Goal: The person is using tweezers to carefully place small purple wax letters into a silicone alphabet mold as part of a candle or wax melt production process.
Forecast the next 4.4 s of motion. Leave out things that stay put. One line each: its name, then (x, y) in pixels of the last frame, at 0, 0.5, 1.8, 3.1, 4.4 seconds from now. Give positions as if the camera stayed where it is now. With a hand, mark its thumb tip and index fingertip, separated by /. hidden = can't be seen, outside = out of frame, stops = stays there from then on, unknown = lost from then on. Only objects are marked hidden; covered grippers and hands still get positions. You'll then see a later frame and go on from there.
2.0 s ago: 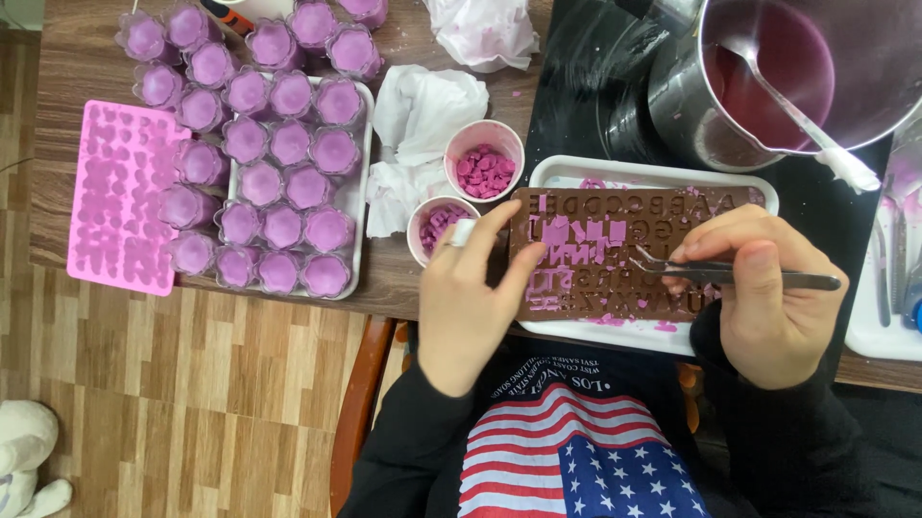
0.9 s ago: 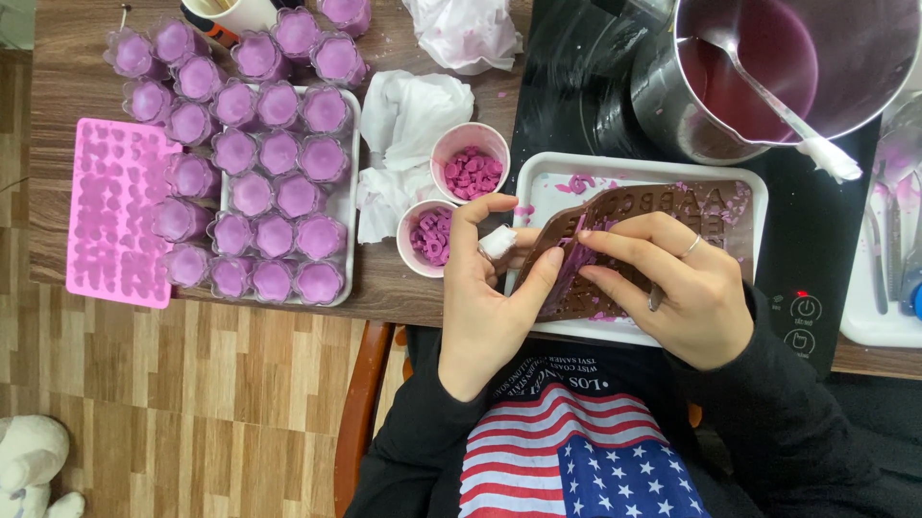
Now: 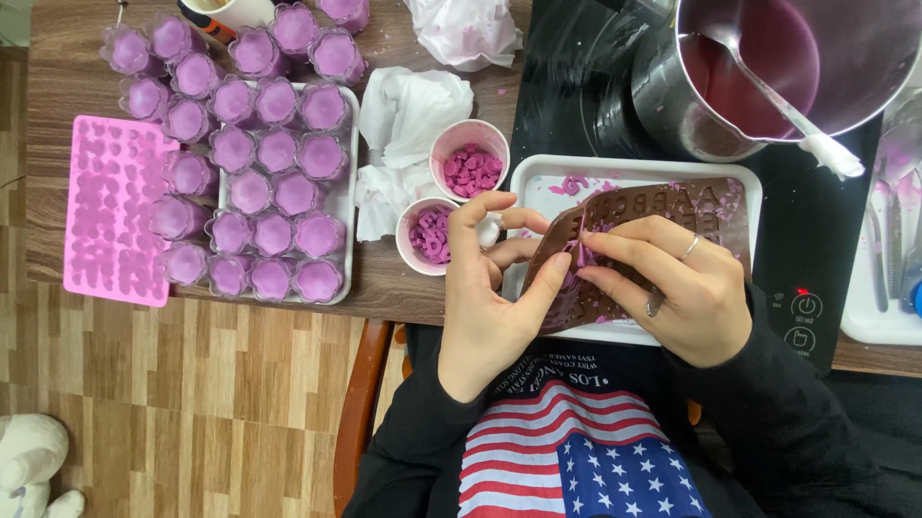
brown silicone alphabet mold: (638, 249) (639, 250) (620, 249) stops
metal tweezers: (657, 296) (662, 291) (692, 274) (688, 278) (705, 258)
small purple wax letter: (583, 255) (590, 248) (613, 267) (609, 291) (597, 282)
left hand: (563, 262)/(511, 197) (562, 263)/(513, 197) (597, 280)/(599, 250) (613, 307)/(609, 271) (608, 287)/(584, 262)
right hand: (587, 271)/(594, 238) (596, 257)/(597, 233) (634, 262)/(619, 267) (627, 296)/(617, 285) (674, 270)/(676, 245)

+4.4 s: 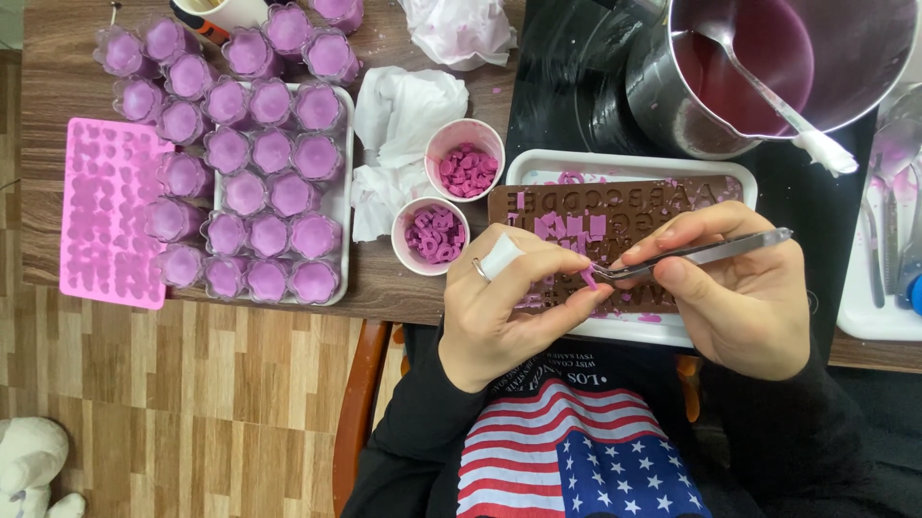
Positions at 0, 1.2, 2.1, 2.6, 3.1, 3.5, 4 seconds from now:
metal tweezers: (697, 255) (704, 264) (709, 277) (697, 280) (671, 262) (656, 259) (650, 242)
small purple wax letter: (589, 279) (594, 281) (591, 279) (579, 262) (443, 235) hidden hidden
left hand: (601, 285)/(576, 259) (606, 291)/(583, 260) (602, 292)/(585, 255) (569, 264)/(568, 240) (436, 240)/(430, 225) (411, 239)/(406, 220) (515, 242)/(482, 189)
right hand: (666, 267)/(669, 242) (669, 279)/(677, 260) (659, 280)/(662, 266) (648, 279)/(652, 265) (624, 267)/(627, 248) (613, 264)/(611, 242) (614, 252)/(614, 225)

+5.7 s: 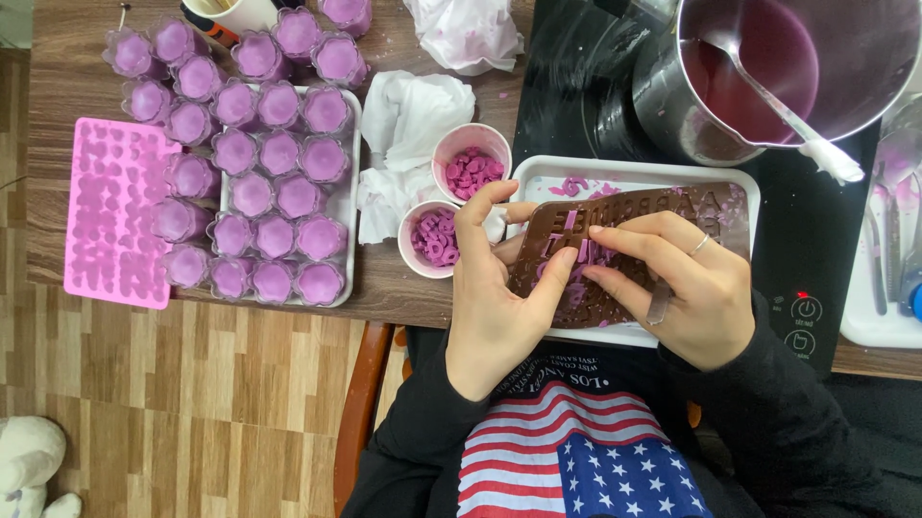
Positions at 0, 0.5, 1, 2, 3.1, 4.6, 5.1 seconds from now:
metal tweezers: (660, 295) (666, 298) (662, 303) (694, 286) (695, 283) (691, 318) (673, 312)
small purple wax letter: (585, 252) (587, 252) (591, 251) (610, 240) (598, 262) (603, 279) (533, 263)
left hand: (566, 256)/(513, 183) (564, 256)/(507, 186) (567, 259)/(507, 184) (552, 251)/(506, 189) (590, 276)/(582, 253) (599, 288)/(589, 267) (520, 270)/(518, 251)
right hand: (590, 276)/(602, 233) (598, 263)/(605, 234) (593, 274)/(599, 238) (620, 247)/(627, 231) (625, 262)/(636, 242) (618, 280)/(622, 265) (604, 279)/(603, 255)

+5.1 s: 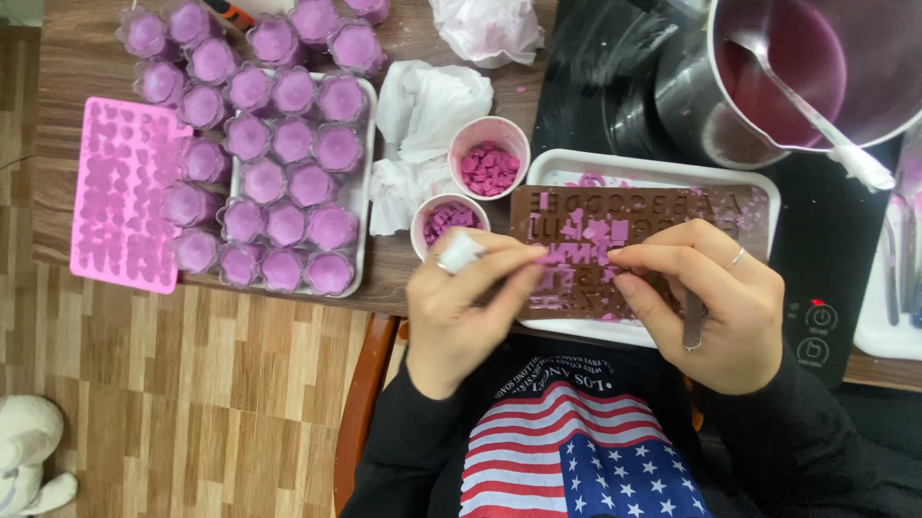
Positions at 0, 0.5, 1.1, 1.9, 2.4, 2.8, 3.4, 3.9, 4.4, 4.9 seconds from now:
metal tweezers: (693, 314) (690, 299) (684, 291) (644, 301) (654, 298) (663, 302) (674, 303) (678, 307) (683, 307) (685, 318)
small purple wax letter: (552, 259) (452, 241) hidden hidden hidden hidden hidden hidden hidden hidden
left hand: (538, 266)/(537, 246) (444, 250)/(442, 235) (548, 254)/(515, 185) (546, 248)/(519, 192) (548, 247)/(527, 198) (577, 249)/(545, 186) (587, 249)/(553, 176) (581, 251)/(554, 171) (580, 249)/(545, 171) (586, 253)/(543, 174)
right hand: (622, 278)/(623, 253) (622, 268)/(625, 247) (624, 253)/(628, 229) (620, 280)/(589, 250) (621, 260)/(609, 238) (614, 262)/(615, 227) (614, 265)/(620, 224) (614, 269)/(615, 228) (618, 266)/(623, 242) (614, 279)/(622, 261)

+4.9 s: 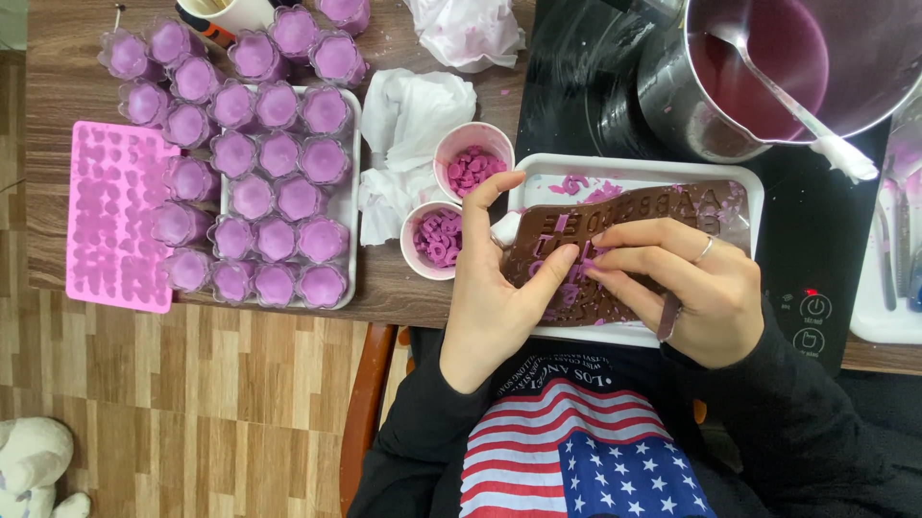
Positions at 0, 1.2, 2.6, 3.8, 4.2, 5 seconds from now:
metal tweezers: (670, 311) (669, 317) (734, 276) (730, 284) (690, 288) (704, 287)
small purple wax letter: (589, 259) (589, 264) (640, 267) (594, 275) (491, 263) hidden
left hand: (569, 251)/(522, 175) (566, 254)/(511, 179) (589, 296)/(621, 257) (585, 284)/(585, 263) (480, 266)/(482, 252) (404, 231)/(389, 216)
right hand: (599, 275)/(605, 257) (598, 280)/(610, 267) (638, 284)/(638, 253) (634, 287)/(626, 265) (632, 274)/(618, 262) (631, 270)/(627, 249)

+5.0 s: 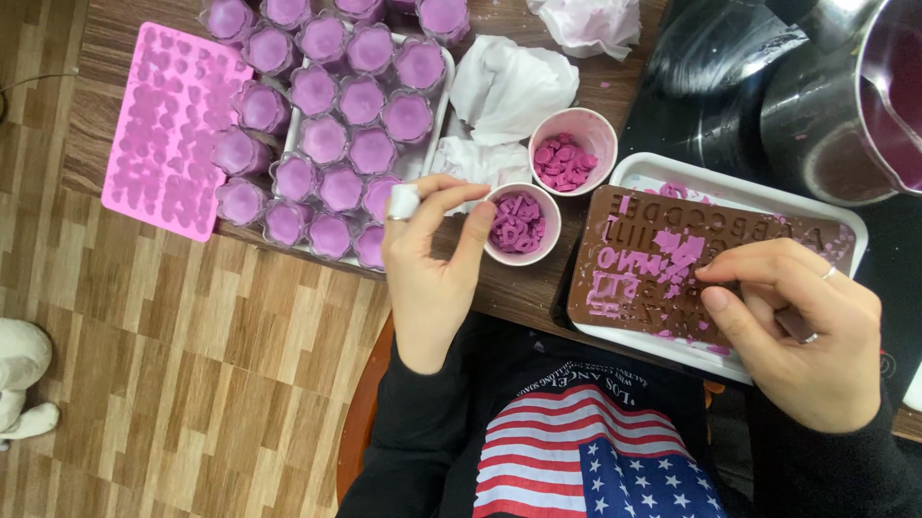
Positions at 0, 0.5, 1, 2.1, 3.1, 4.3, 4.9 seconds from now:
brown silicone alphabet mold: (706, 273) (706, 273) (714, 286) (718, 298) (720, 288) (713, 280) (716, 270)
metal tweezers: (794, 324) (775, 312) (754, 311) (767, 312) (783, 342) (805, 354) (818, 380)
small purple wax letter: hidden hidden hidden hidden (697, 274) (714, 281) (721, 295)
left hand: (493, 208)/(479, 190) (620, 259)/(608, 199) (638, 245)/(628, 187) (693, 251)/(683, 234) (684, 255)/(686, 201) (672, 241)/(656, 200) (711, 325)/(739, 268)
right hand: (712, 292)/(715, 270) (706, 280)/(711, 247) (701, 279)/(701, 243) (718, 264)/(731, 221) (701, 292)/(721, 259) (731, 286)/(737, 271) (731, 305)/(736, 294)

